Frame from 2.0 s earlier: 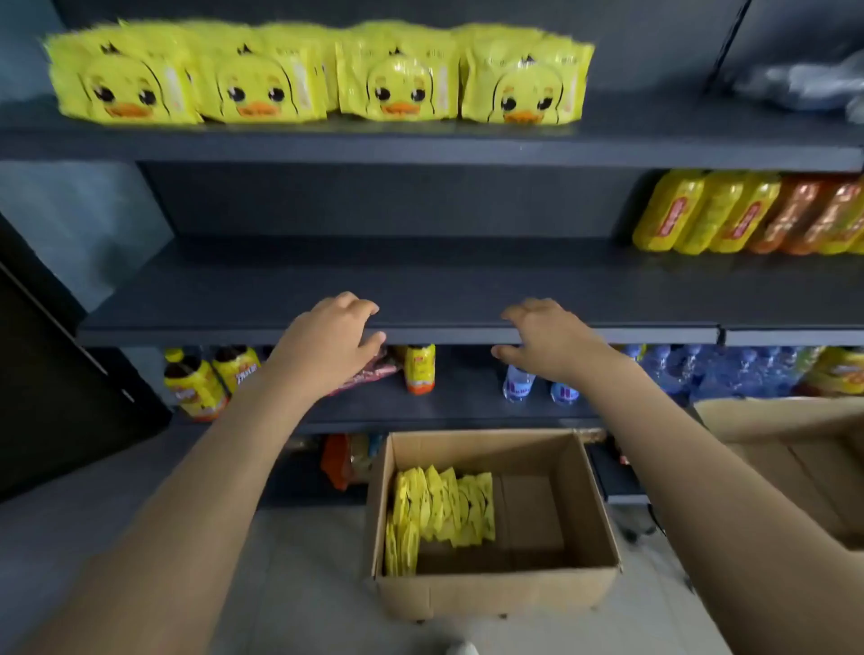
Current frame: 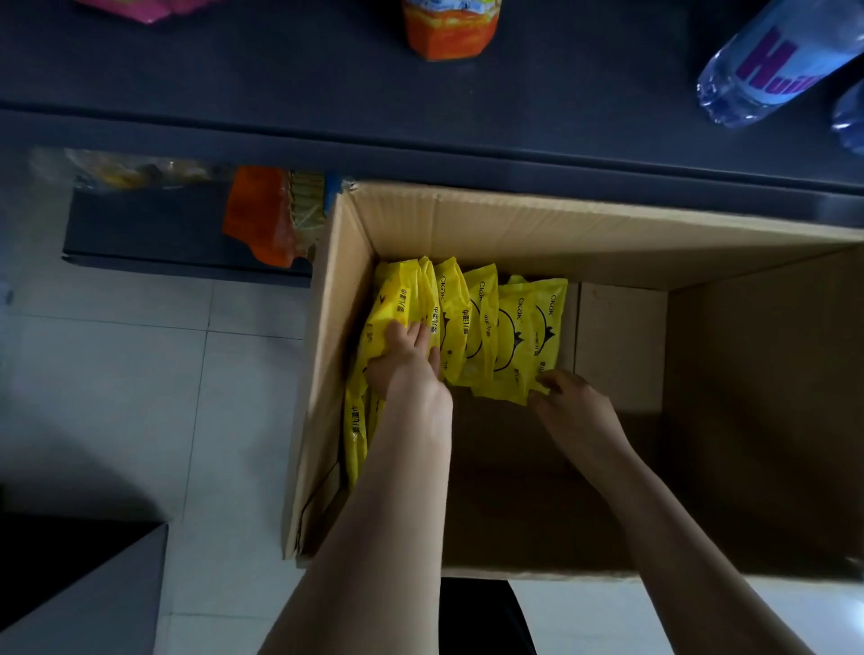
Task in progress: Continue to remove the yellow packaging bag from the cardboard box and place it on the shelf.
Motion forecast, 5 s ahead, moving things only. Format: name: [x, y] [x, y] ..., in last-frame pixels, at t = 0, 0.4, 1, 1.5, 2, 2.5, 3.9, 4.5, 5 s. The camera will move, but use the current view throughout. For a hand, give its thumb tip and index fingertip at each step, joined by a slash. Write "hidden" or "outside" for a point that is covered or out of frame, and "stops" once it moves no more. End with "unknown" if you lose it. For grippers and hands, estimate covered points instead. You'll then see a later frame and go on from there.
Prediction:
yellow duck wipes pack: [391, 313] [403, 386] [403, 375] [451, 405] [336, 500] hidden hidden hidden hidden
yellow duck wipes pack: [479, 324] [479, 324] [484, 301] [541, 332] [847, 613] hidden hidden hidden hidden
left hand: [394, 324]/[404, 328] [440, 408]/[420, 401] [413, 385]/[403, 399] [446, 402]/[430, 423] [111, 518]/[197, 447] unknown
right hand: [533, 386]/[536, 369] [512, 324]/[511, 330] [460, 318]/[470, 318] [583, 317]/[580, 324] outside unknown

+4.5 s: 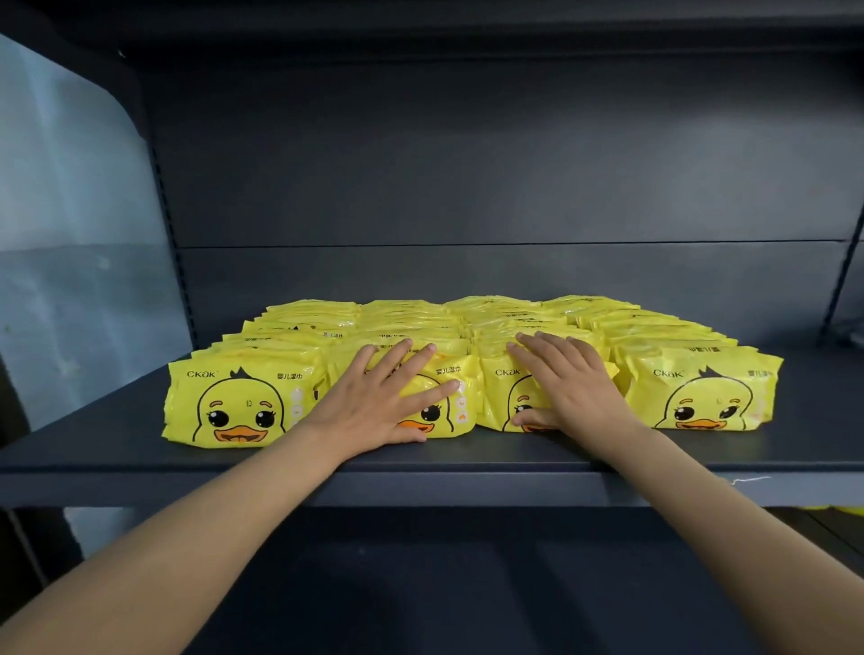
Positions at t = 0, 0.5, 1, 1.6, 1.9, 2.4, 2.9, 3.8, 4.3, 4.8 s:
yellow duck wipes pack: [421, 398] [421, 393] [417, 397] [401, 398] stops
yellow duck wipes pack: [527, 394] [522, 390] [518, 391] [551, 393] stops
left hand: [429, 429]/[454, 364] [430, 421]/[455, 357] [426, 428]/[452, 362] [237, 419]/[243, 394] [198, 425]/[188, 360] [250, 430]/[232, 326] [246, 427]/[246, 338] [269, 333]/[281, 299] [431, 358]/[420, 309] [728, 555]/[654, 465]
right hand: [506, 414]/[513, 350] [505, 409]/[513, 345] [501, 394]/[516, 357] [430, 382]/[434, 351] [270, 396]/[292, 346] [286, 458]/[315, 376] [253, 416]/[269, 329] [358, 353]/[383, 322] [600, 387]/[607, 347] outside

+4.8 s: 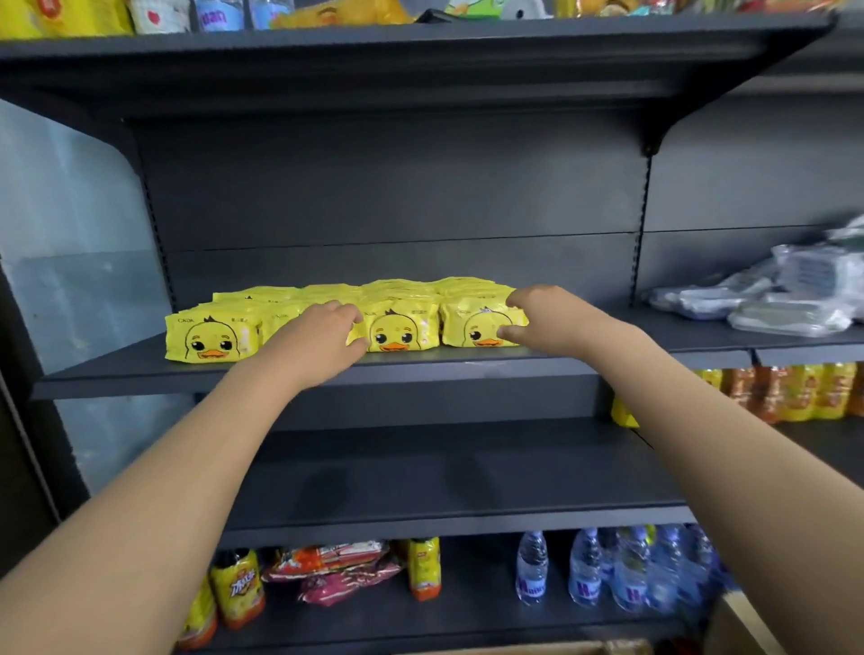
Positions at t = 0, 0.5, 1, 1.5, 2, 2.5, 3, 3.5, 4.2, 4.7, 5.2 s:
yellow duck wipes pack: hidden outside outside outside outside outside outside outside [533, 482] [538, 325] [544, 247]
yellow duck wipes pack: hidden outside outside outside outside outside outside outside [655, 447] [636, 317] [622, 284]
left hand: [372, 338]/[365, 317] [459, 522]/[447, 494] outside/[472, 644] outside outside outside outside outside [540, 427]/[533, 450] [555, 282]/[538, 299] [559, 226]/[553, 225]
right hand: [501, 333]/[512, 311] [588, 517]/[591, 493] [589, 652]/[588, 638] outside outside outside outside outside [659, 426]/[657, 428] [637, 302]/[638, 304] [619, 271]/[618, 270]

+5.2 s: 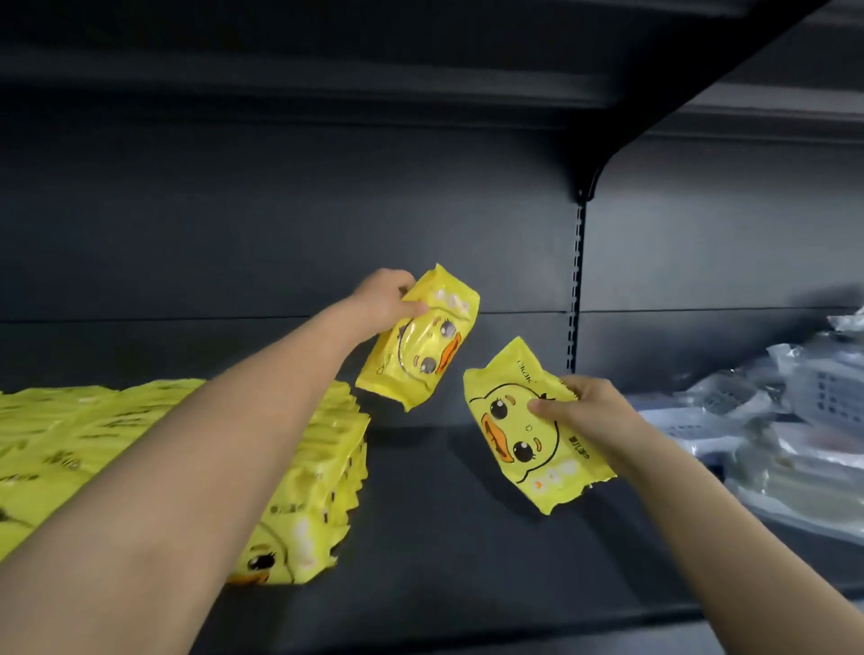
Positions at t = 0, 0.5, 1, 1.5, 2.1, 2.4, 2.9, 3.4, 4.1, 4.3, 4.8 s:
yellow duck wipes pack: [421, 338] [399, 398] [390, 410] hidden hidden hidden hidden hidden hidden hidden hidden
yellow duck wipes pack: [533, 427] [495, 411] [478, 412] [404, 415] [394, 414] [392, 414] [392, 414] [404, 429] stops
left hand: [431, 309]/[421, 308] [433, 378]/[429, 374] [403, 381]/[411, 365] [367, 382]/[343, 379] [377, 433]/[366, 399] [362, 430]/[356, 392] [377, 431]/[362, 390] [303, 370]/[295, 354] outside unknown
right hand: [527, 402]/[528, 398] [487, 395]/[484, 389] [467, 404]/[465, 396] [399, 416]/[398, 373] [401, 421]/[402, 369] [405, 417]/[411, 369] [399, 413]/[408, 369] [395, 392]/[408, 362] outside/[346, 572] unknown

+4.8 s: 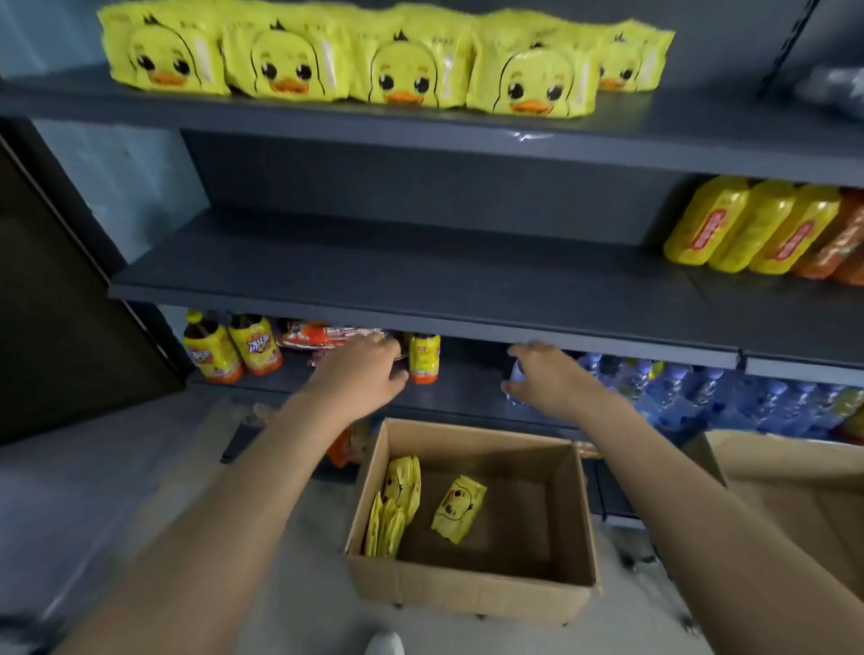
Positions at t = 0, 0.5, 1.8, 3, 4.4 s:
yellow duck wipes pack: [459, 508] [459, 508] [481, 515] [551, 414] outside
yellow duck wipes pack: hidden [408, 453] [415, 480] [442, 401] outside
left hand: [407, 365]/[399, 347] [413, 471]/[408, 467] [413, 477]/[427, 493] [426, 383]/[424, 376] outside
right hand: [499, 384]/[510, 359] [470, 494]/[478, 490] [476, 505]/[486, 506] [548, 397]/[560, 403] outside

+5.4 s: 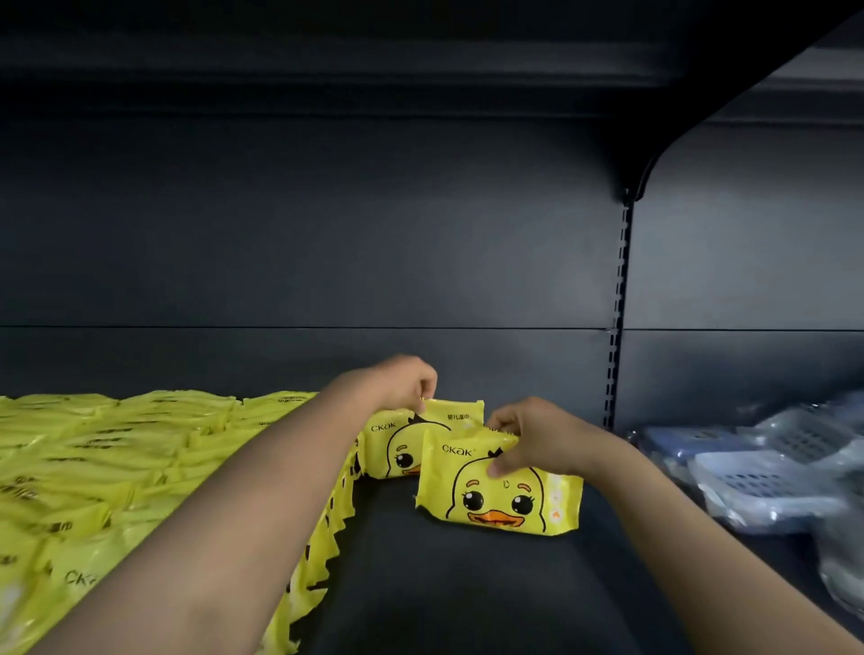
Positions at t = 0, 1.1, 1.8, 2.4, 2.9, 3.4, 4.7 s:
yellow duck wipes pack: [499, 482] [419, 461] [422, 470] [422, 470] [422, 470] [422, 470] hidden
left hand: [419, 406]/[427, 403] [350, 400]/[336, 403] [224, 379]/[231, 388] unknown
right hand: [486, 476]/[478, 440] [410, 456]/[411, 409] [397, 433]/[423, 401] outside/[316, 630] unknown

